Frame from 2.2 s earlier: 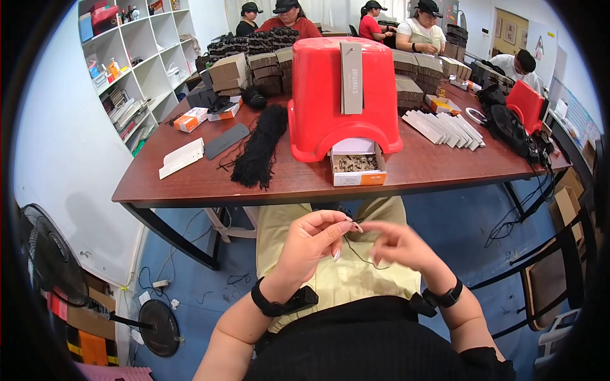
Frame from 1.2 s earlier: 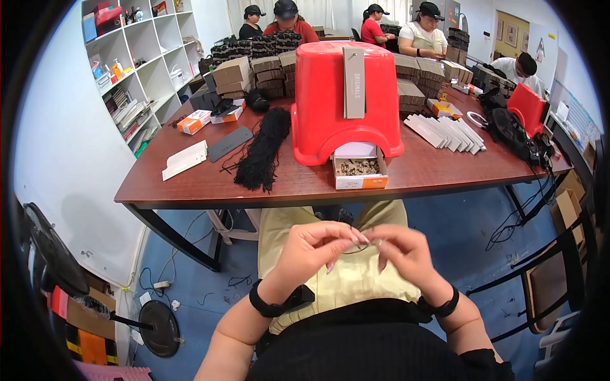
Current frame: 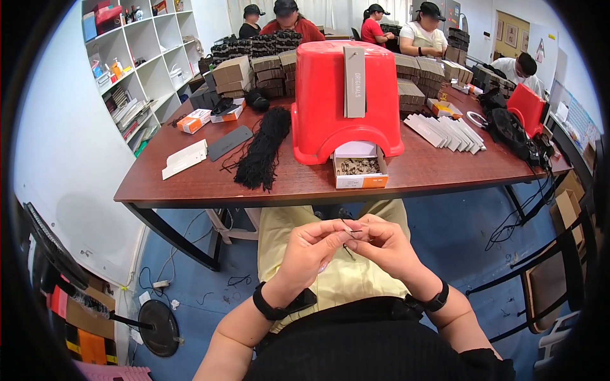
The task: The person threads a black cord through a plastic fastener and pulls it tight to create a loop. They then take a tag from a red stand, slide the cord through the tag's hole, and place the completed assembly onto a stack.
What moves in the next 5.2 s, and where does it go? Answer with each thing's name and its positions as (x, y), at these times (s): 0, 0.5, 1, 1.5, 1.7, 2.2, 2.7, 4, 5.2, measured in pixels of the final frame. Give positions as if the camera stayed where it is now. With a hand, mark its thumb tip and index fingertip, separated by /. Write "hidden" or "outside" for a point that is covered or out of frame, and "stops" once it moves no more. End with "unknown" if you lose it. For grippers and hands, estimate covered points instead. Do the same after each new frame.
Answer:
black cord: (349, 240) (356, 237) (351, 239) (348, 253) (359, 242) (353, 239) (360, 253) (364, 236) (351, 242)
left hand: (342, 233)/(352, 230) (347, 240)/(355, 237) (341, 232)/(347, 228) (349, 236)/(352, 233) (354, 235)/(362, 236) (354, 240)/(357, 223) (356, 246)/(363, 245) (351, 234)/(357, 230) (347, 241)/(349, 234)
right hand: (350, 245)/(346, 239) (368, 226)/(360, 220) (368, 230)/(364, 222) (362, 234)/(360, 229) (367, 227)/(362, 225) (364, 229)/(360, 222) (368, 232)/(360, 235) (376, 217)/(368, 210) (366, 241)/(366, 242)

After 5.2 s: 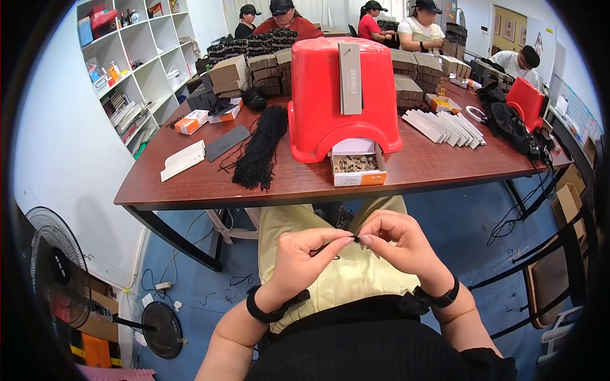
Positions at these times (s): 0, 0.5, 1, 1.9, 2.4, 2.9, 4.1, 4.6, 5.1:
black cord: (349, 241) (350, 245) (363, 179) (373, 96) (373, 102) (353, 51) (380, 81) (379, 161) (389, 162)
grey ORIGINALS tag: (351, 79) (351, 79) (351, 79) (353, 77) (355, 80) (350, 80) (351, 141) (348, 200) (347, 230)
left hand: (345, 240)/(347, 233) (344, 248)/(345, 246) (366, 206)/(367, 197) (350, 113)/(344, 99) (353, 82)/(357, 89) (349, 85)/(348, 92) (345, 147)/(347, 137) (341, 209)/(345, 191) (338, 236)/(343, 222)
right hand: (364, 240)/(364, 240) (376, 232)/(377, 232) (391, 192)/(371, 179) (368, 97)/(368, 99) (374, 104)/(374, 110) (364, 54)/(360, 59) (411, 42)/(406, 44) (382, 148)/(370, 120) (413, 122)/(418, 112)

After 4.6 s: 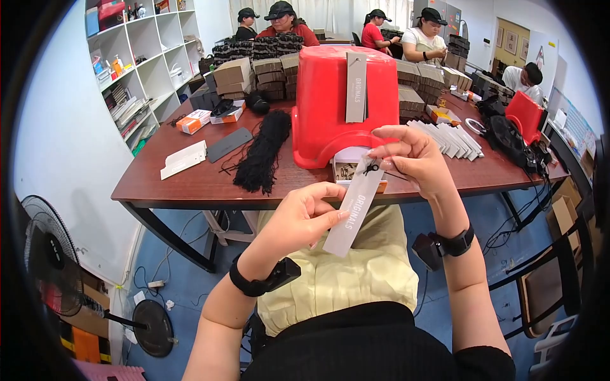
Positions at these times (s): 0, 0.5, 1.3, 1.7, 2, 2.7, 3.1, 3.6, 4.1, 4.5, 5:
black cord: (383, 170) (392, 172) (377, 237) (399, 212) (388, 229) hidden hidden hidden hidden hidden hidden
grey ORIGINALS tag: (354, 207) (352, 235) (350, 266) (337, 270) (323, 289) (427, 173) (424, 139) stops
left hand: (345, 216)/(349, 198) (340, 241)/(345, 228) (335, 273)/(341, 256) (324, 281)/(330, 265) (309, 294)/(320, 280) (355, 215)/(352, 204) (306, 215)/(307, 209) (270, 161)/(278, 155) (276, 165)/(280, 162) (292, 172)/(293, 168) (308, 170)/(308, 167)
right hand: (386, 158)/(376, 130) (417, 134)/(422, 124) (371, 230)/(370, 228) (433, 145)/(424, 148) (422, 159)/(415, 162) (424, 188)/(418, 200) (429, 133)/(434, 134) (436, 138)/(445, 127) (430, 136)/(437, 128) (422, 139)/(426, 127) (401, 149)/(403, 137)

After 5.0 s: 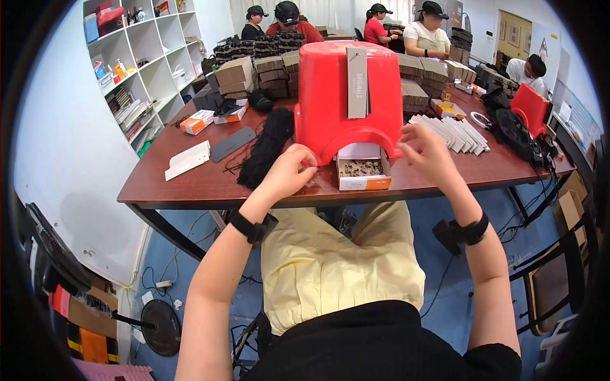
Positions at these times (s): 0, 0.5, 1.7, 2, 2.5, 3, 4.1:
black cord: (307, 166) (345, 172) (353, 168) (352, 168) (351, 178) (331, 241) (337, 246)
left hand: (310, 167)/(311, 165) (350, 172)/(349, 171) (350, 166)/(349, 166) (349, 166)/(347, 166) (352, 174)/(351, 173) (327, 237)/(329, 238) (333, 235)/(346, 229)
right hand: (404, 144)/(406, 132) (365, 170)/(365, 165) (368, 164)/(368, 153) (367, 164)/(368, 152) (363, 175)/(365, 162) (350, 198)/(333, 203) (342, 237)/(343, 250)

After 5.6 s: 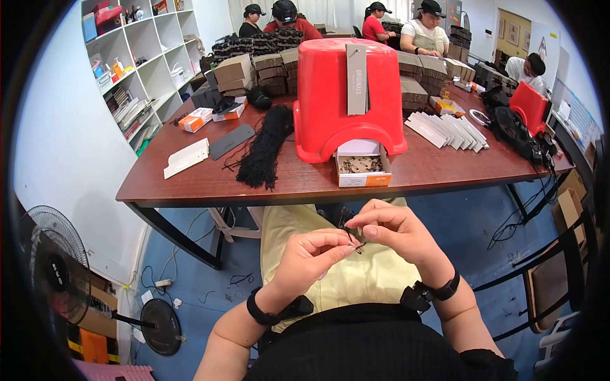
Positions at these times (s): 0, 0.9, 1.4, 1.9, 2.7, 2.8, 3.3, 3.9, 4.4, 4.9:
left hand: (348, 250)/(354, 245) (346, 242)/(348, 239) (345, 240)/(346, 239) (347, 239)/(349, 236) (353, 243)/(354, 222) (356, 246)/(360, 227) (356, 244)/(360, 241) (352, 238)/(350, 232) (345, 227)/(352, 225) (345, 234)/(349, 228)

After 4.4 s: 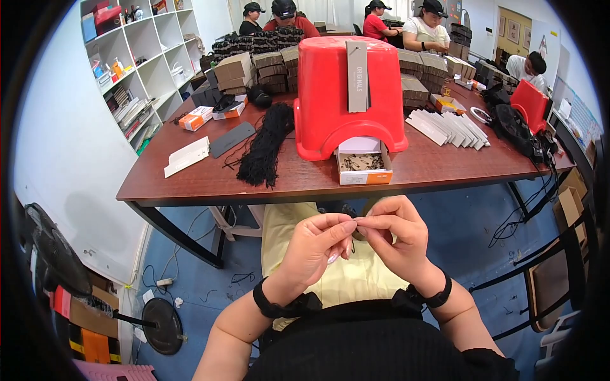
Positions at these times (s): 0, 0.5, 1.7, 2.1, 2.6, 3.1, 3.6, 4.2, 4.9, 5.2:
left hand: (347, 224)/(354, 221) (347, 230)/(351, 225) (348, 233)/(348, 225) (349, 237)/(348, 231) (353, 240)/(354, 234) (350, 242)/(351, 235) (350, 247)/(352, 239) (343, 239)/(344, 234) stops
right hand: (363, 229)/(361, 221) (365, 226)/(357, 225) (364, 233)/(359, 229) (364, 237)/(363, 235) (368, 237)/(364, 235) (368, 235)/(362, 236) (365, 244)/(362, 242) (372, 231)/(374, 229) (364, 242)/(364, 233) (364, 242)/(365, 237)

